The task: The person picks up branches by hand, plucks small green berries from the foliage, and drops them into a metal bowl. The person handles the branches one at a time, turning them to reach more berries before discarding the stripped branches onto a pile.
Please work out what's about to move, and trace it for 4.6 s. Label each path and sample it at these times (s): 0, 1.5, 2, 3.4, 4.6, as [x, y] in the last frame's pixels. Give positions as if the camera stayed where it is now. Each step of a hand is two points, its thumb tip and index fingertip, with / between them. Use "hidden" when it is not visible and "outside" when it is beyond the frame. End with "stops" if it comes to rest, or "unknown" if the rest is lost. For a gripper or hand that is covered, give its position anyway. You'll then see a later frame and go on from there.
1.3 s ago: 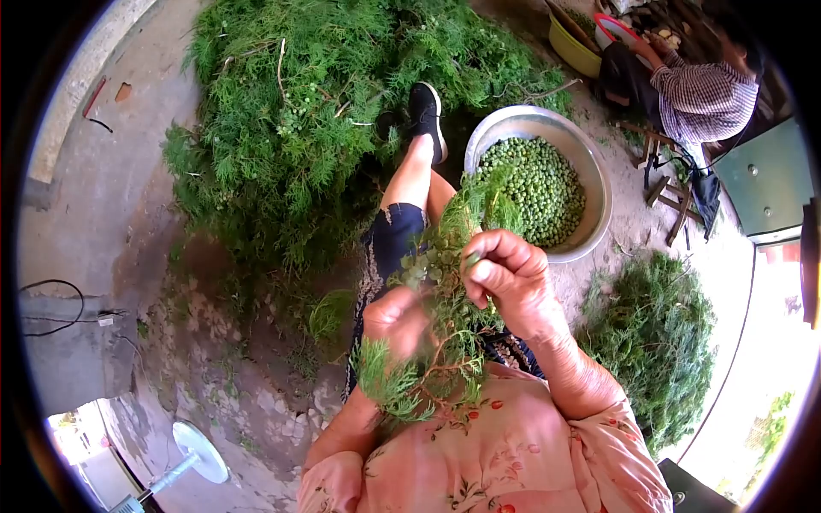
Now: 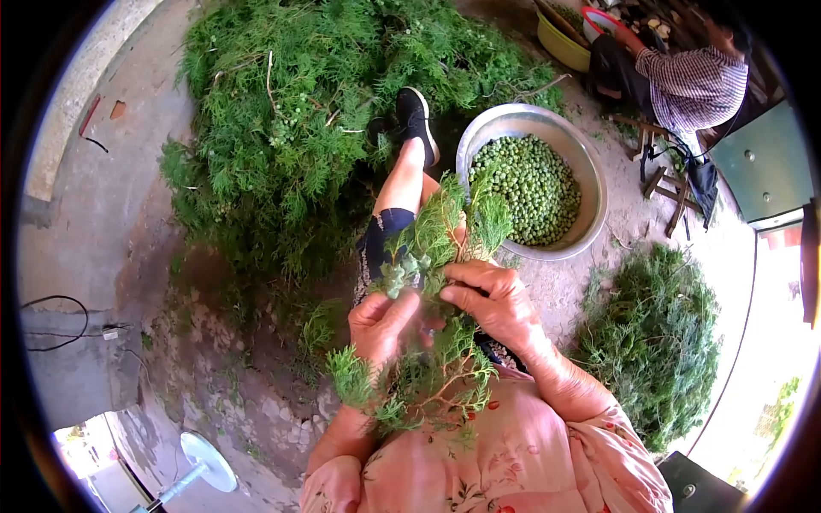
green cypress branch: [436, 308] [448, 311] stops
left hand: [410, 290]/[419, 298] [428, 307]/[433, 300] [429, 304]/[436, 302] [435, 309]/[433, 295] [418, 304]/[422, 290]
right hand: [448, 294]/[445, 275] [444, 296]/[426, 270] [481, 250]/[475, 237] [521, 228]/[514, 211] [510, 238]/[505, 212]

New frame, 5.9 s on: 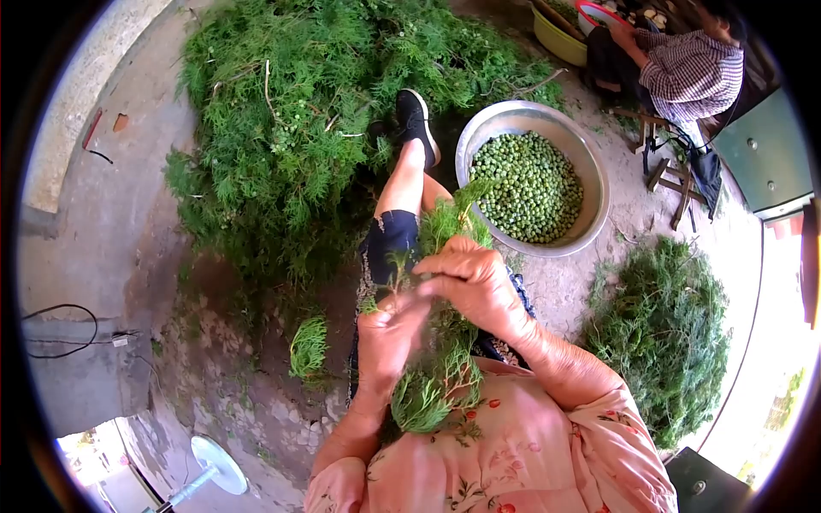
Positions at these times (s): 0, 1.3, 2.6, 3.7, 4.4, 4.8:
green cypress branch: [443, 318] [437, 311] [437, 306] [437, 313] [414, 293] [413, 290]
handful of small green berries: hidden [475, 232] hidden hidden [548, 207] hidden
left hand: [423, 305]/[423, 292] [422, 307]/[419, 291] [421, 300]/[410, 278] [420, 304]/[410, 279] [394, 295]/[394, 279] [399, 306]/[402, 284]
right hand: [426, 285]/[421, 264] [479, 220]/[473, 214] [454, 268]/[449, 264] [428, 280]/[427, 255] [553, 186]/[544, 184] [598, 172]/[591, 171]

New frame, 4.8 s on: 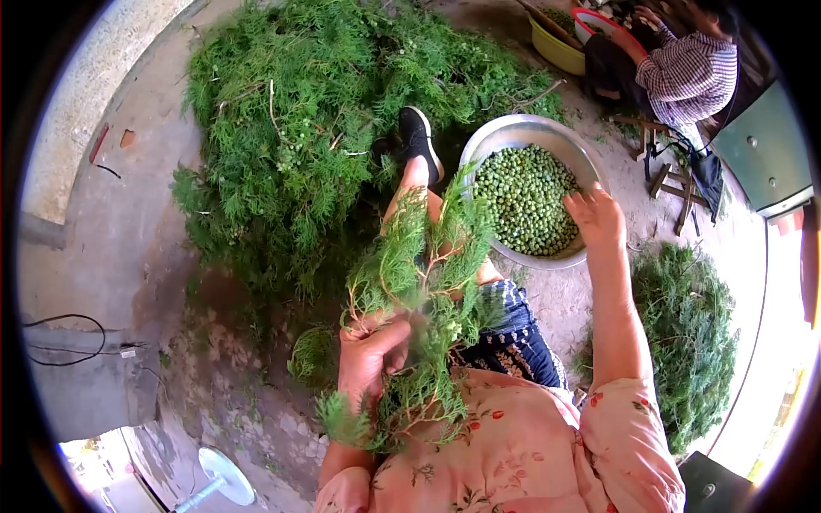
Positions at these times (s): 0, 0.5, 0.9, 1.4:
green cypress branch: [417, 308] [435, 323] [437, 325] [430, 321]
left hand: [403, 323]/[406, 302] [419, 325]/[423, 308] [426, 330]/[422, 312] [418, 324]/[412, 311]
right hand: [597, 185]/[590, 184] [446, 276]/[440, 266] [440, 284]/[446, 272] [487, 223]/[484, 239]

